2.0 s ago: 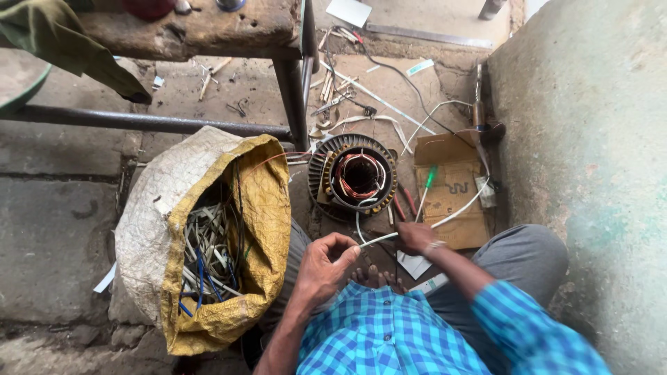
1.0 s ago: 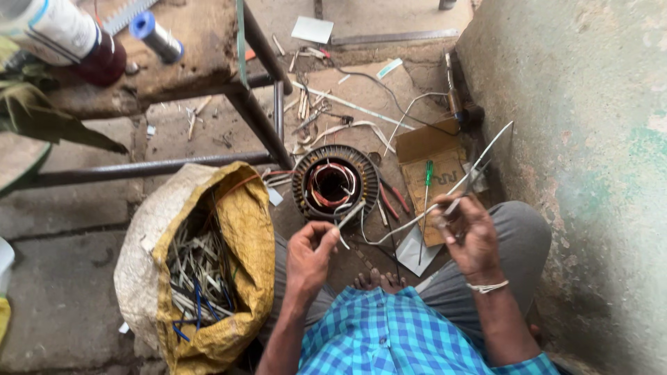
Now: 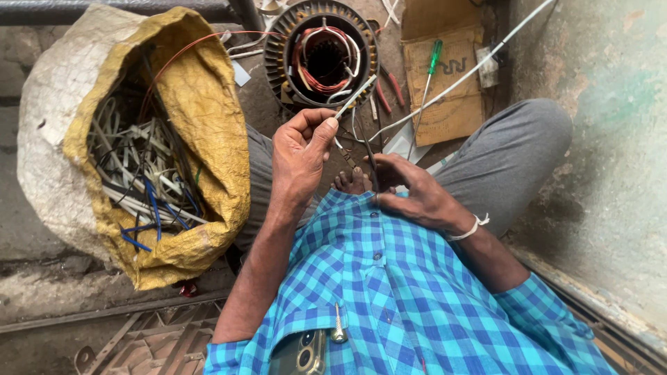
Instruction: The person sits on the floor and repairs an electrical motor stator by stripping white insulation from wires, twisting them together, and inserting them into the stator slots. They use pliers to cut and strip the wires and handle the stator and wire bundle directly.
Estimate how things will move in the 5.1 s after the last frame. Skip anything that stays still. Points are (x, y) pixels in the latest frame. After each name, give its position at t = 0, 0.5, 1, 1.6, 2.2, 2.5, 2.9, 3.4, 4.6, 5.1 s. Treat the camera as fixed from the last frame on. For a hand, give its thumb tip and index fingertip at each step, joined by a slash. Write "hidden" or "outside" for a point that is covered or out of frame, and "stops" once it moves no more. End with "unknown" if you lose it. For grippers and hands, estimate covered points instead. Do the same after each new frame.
dark metal scissors: (372, 167) (378, 173) (412, 101) (435, 123) (403, 176) (407, 121) (364, 148) (362, 135) (385, 176) (397, 171)
thin white insulation sleeve: (352, 100) (351, 154) (322, 130) (328, 125) (353, 137) (337, 149) (326, 154) (324, 154) (330, 145) (309, 135)
long white insulation sleeve: (474, 69) (474, 69) (474, 69) (453, 81) (430, 89) (421, 94) (417, 93) (421, 92) (418, 98) (407, 94)
left hand: (336, 120)/(338, 117) (368, 149)/(366, 151) (321, 133)/(324, 121) (333, 127)/(340, 117) (352, 127)/(359, 116) (332, 130)/(342, 125) (319, 133)/(330, 129) (316, 135)/(327, 131) (321, 130)/(322, 112) (273, 113)/(270, 97)
right hand: (374, 201)/(370, 157) (380, 213)/(374, 165) (382, 111)/(390, 107) (400, 113)/(397, 110) (376, 164)/(374, 165) (388, 141)/(392, 133) (359, 183)/(354, 151) (357, 157)/(352, 137) (349, 166)/(347, 154) (366, 163)/(365, 158)

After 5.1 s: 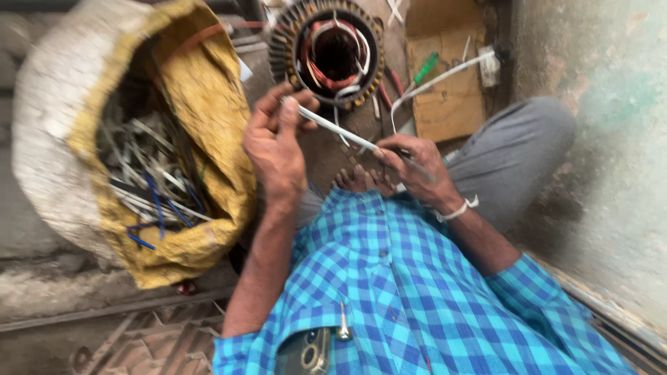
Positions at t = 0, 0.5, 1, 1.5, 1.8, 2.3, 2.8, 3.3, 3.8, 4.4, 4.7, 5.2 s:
dark metal scissors: (411, 165) (433, 158) (478, 137) (397, 163) (389, 157) (387, 150) (392, 157) (399, 100) (406, 97) hidden hidden hidden
red-handled pliers: (390, 83) (390, 83) (390, 83) (390, 83) (390, 83) (390, 83) (390, 83) (390, 83) (390, 83) (390, 83) (386, 57) (410, 61)
thin white insulation sleeve: (325, 125) (347, 89) (328, 68) (331, 54) (337, 70) (339, 74) (314, 68) (299, 110) (214, 94) (31, 84) (101, 132) (202, 201)
long white insulation sleeve: (422, 87) (448, 81) (448, 93) (448, 99) (444, 102) (444, 95) (483, 80) stops
short thick white sleeve: hidden hidden hidden hidden hidden hidden (320, 66) (303, 105) (218, 91) (75, 151) (127, 194) (206, 204)
copper lead wire: (198, 37) (198, 37) (198, 37) (198, 37) (198, 37) (198, 37) (198, 37) (198, 37) hidden hidden hidden (185, 55)
left hand: (290, 102)/(287, 86) (399, 130)/(399, 119) (385, 104)/(385, 102) (366, 71)/(371, 75) (361, 79)/(368, 81) (369, 91)/(373, 91) (350, 97)/(357, 95) (329, 152)/(334, 144) (270, 124)/(284, 134) (170, 78)/(175, 70) (149, 115)/(151, 94) (192, 91)/(198, 55)
right hand: (380, 156)/(378, 151) (400, 140)/(394, 133) (463, 104)/(449, 104) (391, 205)/(381, 162) (382, 200)/(372, 156) (376, 184)/(372, 136) (384, 168)/(392, 138) (397, 123)/(409, 94) (408, 101)/(410, 89) (406, 60)/(411, 62) (376, 60)/(387, 70) (395, 54)/(392, 77)

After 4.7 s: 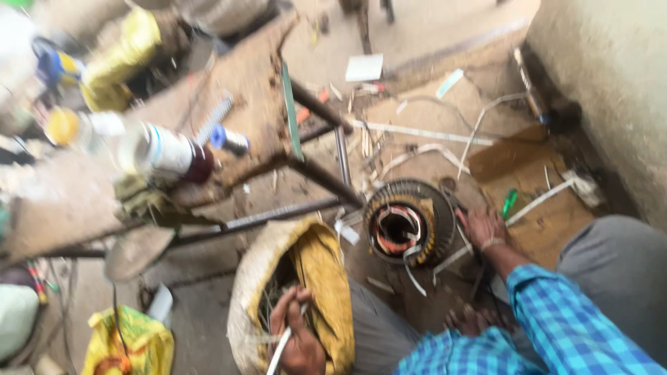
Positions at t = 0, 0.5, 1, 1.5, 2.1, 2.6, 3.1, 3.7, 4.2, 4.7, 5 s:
red-handled pliers: (459, 214) (481, 211) (543, 190) (636, 266) (571, 266) (563, 255) (562, 237) (572, 219) (511, 239) (466, 255) (466, 255)
thin white insulation sleeve: (269, 319) (308, 355) outside (555, 233) (585, 180) (591, 180) (614, 231) (611, 217) (252, 302) outside outside
short thick white sleeve: (279, 352) (310, 357) outside (568, 233) (601, 172) (599, 177) (631, 250) (634, 255) (257, 311) outside outside
copper lead wire: hidden (311, 269) (357, 299) (422, 237) (461, 189) hidden hidden hidden hidden hidden hidden
left hand: (291, 303)/(293, 290) (303, 294)/(304, 278) (427, 308)/(434, 296) (518, 267)/(522, 213) (557, 233)/(557, 230) (548, 235)/(541, 221) (530, 223)/(540, 211) (538, 225)/(539, 208) (346, 294)/(347, 287) (245, 352)/(241, 353) (266, 361)/(263, 357)
right hand: (457, 214)/(472, 217) (471, 206)/(480, 222) (540, 204)/(536, 196) (575, 302)/(583, 290) (560, 306)/(564, 273) (556, 292)/(562, 279) (555, 277)/(563, 275) (555, 246)/(555, 235) (511, 287)/(492, 268) outside (302, 356)/(288, 338)

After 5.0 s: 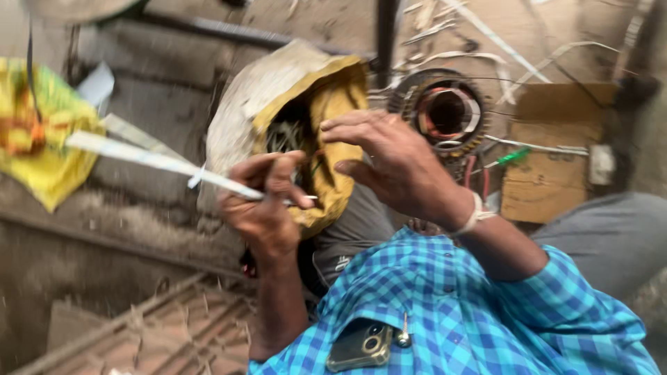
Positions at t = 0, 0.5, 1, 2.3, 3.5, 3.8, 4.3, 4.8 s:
thin white insulation sleeve: (156, 148) (188, 163) (197, 193) (182, 222) (236, 108) (208, 151) (224, 157) (185, 160)
short thick white sleeve: (167, 165) (185, 161) (176, 186) (195, 194) (81, 255) (199, 213) (208, 186) (197, 201)
copper lead wire: hidden (297, 105) (260, 148) (320, 113) (333, 81) (329, 88) (336, 82) (321, 91)
left hand: (282, 162)/(275, 158) (253, 169)/(258, 166) (248, 176)/(233, 155) (245, 168)/(243, 157) (139, 210)/(128, 205) (266, 169)/(263, 145) (278, 145)/(283, 137) (265, 148)/(273, 145)
right hand: (340, 174)/(337, 144) (270, 167)/(263, 157) (273, 147)/(277, 142) (281, 164)/(279, 156) (320, 106)/(323, 105) (295, 133)/(294, 128) (301, 142)/(298, 131) (288, 151)/(285, 139)

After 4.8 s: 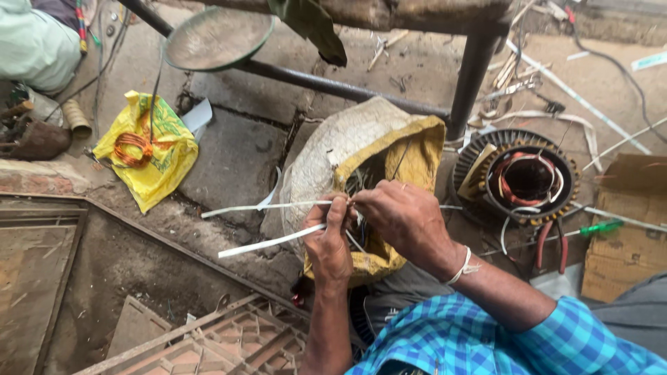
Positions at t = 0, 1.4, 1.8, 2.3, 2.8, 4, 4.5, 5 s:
thin white insulation sleeve: (271, 206) (285, 208) (284, 216) (284, 212) (282, 218) (280, 208) (290, 205) (302, 199)

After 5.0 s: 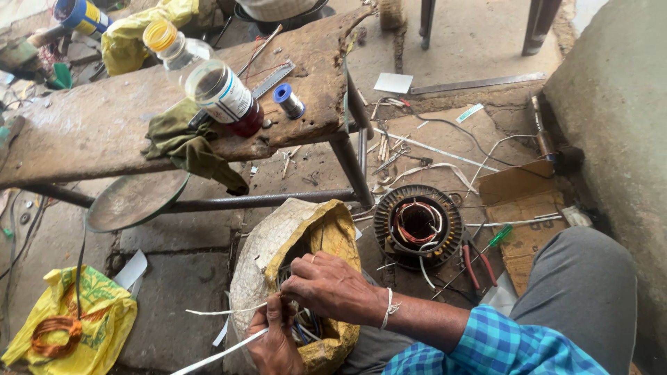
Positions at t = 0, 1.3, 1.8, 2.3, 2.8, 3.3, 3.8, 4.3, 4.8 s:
thin white insulation sleeve: (231, 310) (211, 330) (226, 317) (233, 315) (227, 322) (215, 329) (221, 323) (212, 305) (226, 289)
short thick white sleeve: (221, 354) (214, 359) (216, 352) (219, 346) (220, 352) (214, 361) (221, 346) (242, 326) (238, 322)
left hand: (272, 301)/(281, 299) (276, 302)/(276, 294) (274, 302)/(282, 294) (276, 302)/(283, 294) (277, 299)/(283, 292) (274, 299)/(283, 299) (275, 295)/(281, 287) (271, 284)/(277, 282) (287, 270)/(292, 268)
right hand: (292, 297)/(289, 291) (299, 288)/(290, 284) (289, 294)/(287, 282) (290, 295)/(290, 283) (290, 295)/(291, 283) (294, 295)/(290, 287) (297, 285)/(285, 283) (300, 277)/(300, 272) (304, 266)/(305, 262)

